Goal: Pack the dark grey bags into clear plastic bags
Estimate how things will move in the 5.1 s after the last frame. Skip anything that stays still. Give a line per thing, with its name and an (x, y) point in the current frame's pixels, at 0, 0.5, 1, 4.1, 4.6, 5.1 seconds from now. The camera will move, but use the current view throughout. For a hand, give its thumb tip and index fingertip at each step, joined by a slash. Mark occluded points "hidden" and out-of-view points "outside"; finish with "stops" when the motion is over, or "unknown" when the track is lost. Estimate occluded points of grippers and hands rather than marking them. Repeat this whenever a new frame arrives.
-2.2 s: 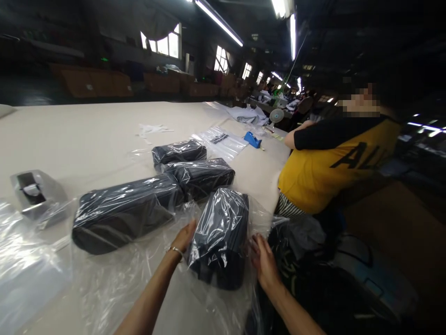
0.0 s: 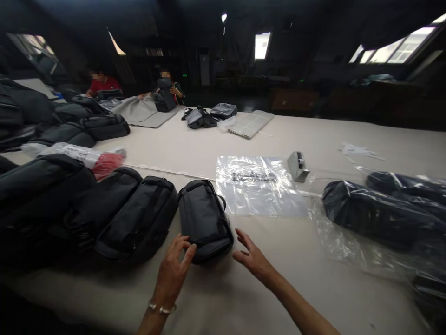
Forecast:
dark grey bag with black handle: (204, 220) (254, 269) (257, 281) (256, 308) (266, 297) (280, 291)
left hand: (193, 245)/(191, 250) (260, 319)/(265, 315) (252, 238)/(251, 231) unknown
right hand: (238, 254)/(239, 232) (293, 273)/(286, 256) (296, 269)/(289, 264) outside/(307, 293) (331, 281)/(308, 277) unknown

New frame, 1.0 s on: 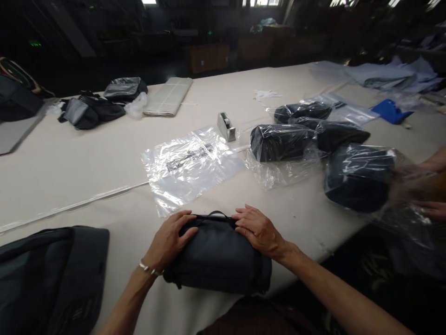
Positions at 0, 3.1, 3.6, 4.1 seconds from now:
dark grey bag with black handle: (217, 256) (222, 279) (231, 258) (237, 248)
right hand: (237, 229)/(231, 229) (280, 267)/(254, 234) (265, 214)/(253, 221) unknown

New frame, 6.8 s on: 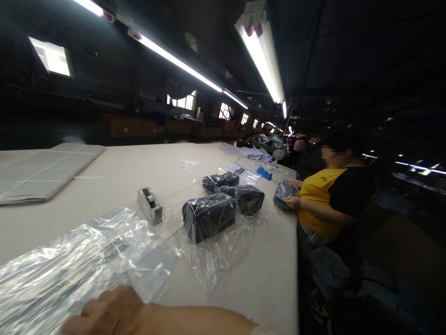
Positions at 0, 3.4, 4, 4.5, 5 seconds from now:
clear plastic bag: (77, 274) outside outside outside outside

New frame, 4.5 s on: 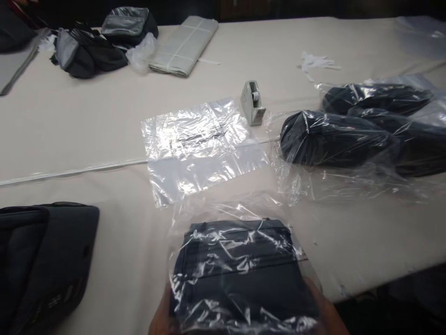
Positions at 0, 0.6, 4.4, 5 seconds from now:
dark grey bag with black handle: (242, 276) (235, 228) (210, 239) (215, 226)
clear plastic bag: (242, 263) (236, 249) (217, 259) (214, 258)
right hand: (300, 299)/(292, 278) (308, 262)/(305, 267) (219, 274)/(199, 271) (227, 279)/(210, 268)

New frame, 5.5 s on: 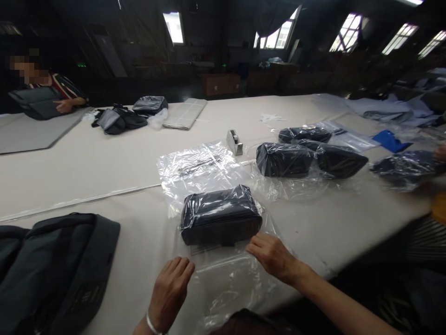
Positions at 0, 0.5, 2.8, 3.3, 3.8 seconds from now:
dark grey bag with black handle: (220, 216) (222, 222) (361, 173) stops
clear plastic bag: (223, 240) (222, 236) (361, 181) stops
dark grey bag with hang tag: (63, 274) (63, 274) (63, 274) (63, 274) (88, 266)

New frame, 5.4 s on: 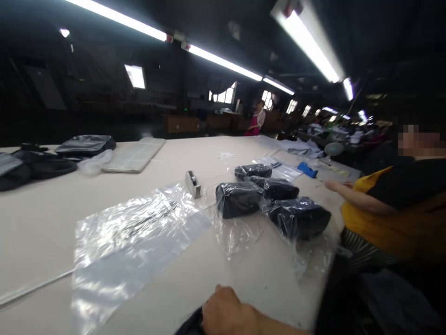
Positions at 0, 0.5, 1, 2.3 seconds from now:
dark grey bag with hang tag: (195, 326) outside outside outside

